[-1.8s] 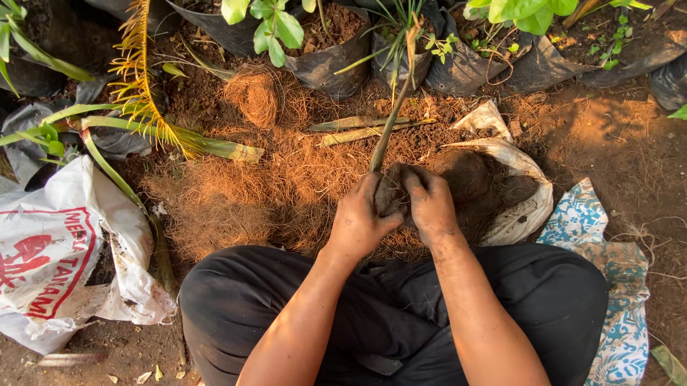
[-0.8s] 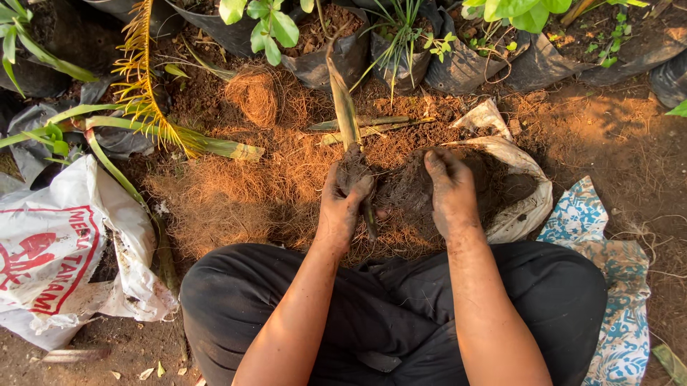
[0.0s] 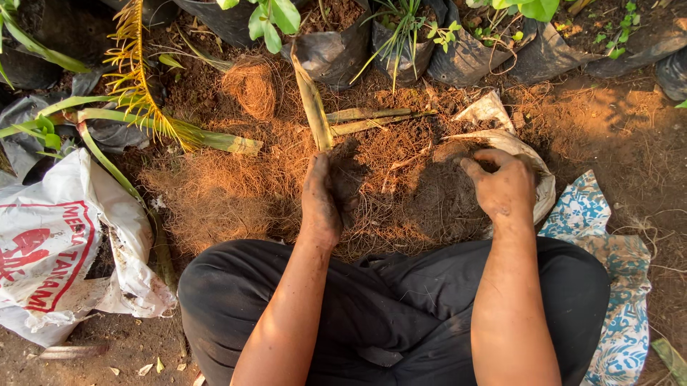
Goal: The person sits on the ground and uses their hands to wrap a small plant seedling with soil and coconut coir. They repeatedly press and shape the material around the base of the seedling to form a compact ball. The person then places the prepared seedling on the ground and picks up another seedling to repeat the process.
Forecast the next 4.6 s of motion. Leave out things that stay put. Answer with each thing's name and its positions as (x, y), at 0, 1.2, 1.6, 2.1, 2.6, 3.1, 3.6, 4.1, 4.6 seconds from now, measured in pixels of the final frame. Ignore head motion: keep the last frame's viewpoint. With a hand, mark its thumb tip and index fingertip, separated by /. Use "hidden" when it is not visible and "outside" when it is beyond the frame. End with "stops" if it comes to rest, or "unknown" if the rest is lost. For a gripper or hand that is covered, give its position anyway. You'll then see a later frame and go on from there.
long-leaf seedling with muddy roots: (320, 127) (312, 133) (353, 131) (359, 134) (357, 135) (360, 135) (369, 140) (345, 146) (344, 142)
left hand: (331, 152)/(338, 156) (343, 169)/(350, 147) (349, 168)/(352, 142) (367, 188)/(358, 173) (346, 191)/(367, 204) (374, 186)/(374, 180) (370, 178)/(373, 178) (374, 177)/(387, 179) (376, 177)/(384, 186)
right hand: (461, 164)/(483, 153) (373, 186)/(375, 168) (357, 197)/(362, 173) (369, 199)/(363, 200) (383, 210)/(380, 197) (383, 192)/(385, 175) (385, 190)/(377, 190) (395, 188)/(397, 168) (384, 187)/(388, 179)

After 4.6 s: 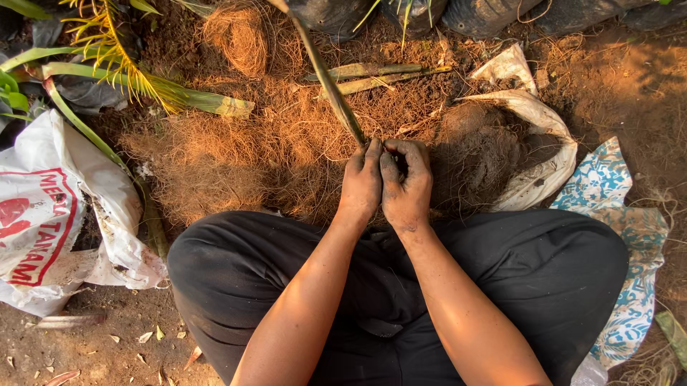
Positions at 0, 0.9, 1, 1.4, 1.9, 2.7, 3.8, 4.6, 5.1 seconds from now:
long-leaf seedling with muddy roots: (338, 102) (351, 99) (345, 97) (336, 94) (336, 98) (328, 104) (369, 95) (395, 90) (382, 90)
dark clump of damp soil: (478, 159) (478, 159) (478, 159) (478, 159) (478, 159) (478, 159) (478, 159) (412, 152) (411, 140)
left hand: (375, 143)/(384, 153) (384, 146)/(384, 164) (381, 147)/(384, 160) (358, 135)/(381, 142) (385, 142)/(388, 144) (389, 146)/(394, 151) (375, 140)/(381, 139) (420, 178)/(397, 135) (404, 166)/(390, 141)
right hand: (384, 156)/(388, 146) (392, 153)/(393, 153) (390, 154)/(389, 158) (371, 162)/(382, 132) (383, 158)/(379, 153) (397, 158)/(413, 139) (476, 133)/(499, 124) (449, 130)/(448, 123) (401, 147)/(434, 130)

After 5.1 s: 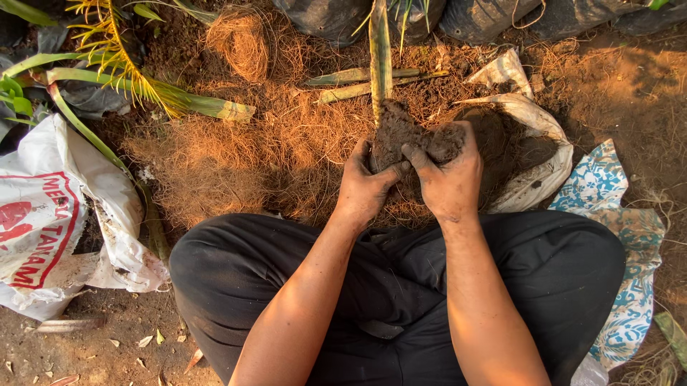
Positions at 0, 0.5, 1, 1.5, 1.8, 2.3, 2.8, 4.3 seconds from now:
long-leaf seedling with muddy roots: (382, 91) (376, 94) (389, 96) (339, 93) (339, 90) (370, 91) (346, 100) (354, 97)
dark clump of damp soil: (413, 139) (414, 139) (411, 141) (392, 129) (389, 128) (418, 132) (429, 139) (391, 165)
left hand: (404, 166)/(390, 141) (403, 164)/(391, 142) (398, 171)/(390, 140) (375, 154)/(355, 124) (374, 150)/(355, 122) (391, 158)/(381, 130) (348, 133)/(362, 136) (353, 141)/(363, 137)
right hand: (402, 148)/(434, 130) (412, 140)/(446, 113) (403, 153)/(421, 146) (470, 126)/(471, 115) (479, 137)/(482, 130) (403, 151)/(404, 139) (428, 148)/(427, 132) (405, 152)/(396, 139)

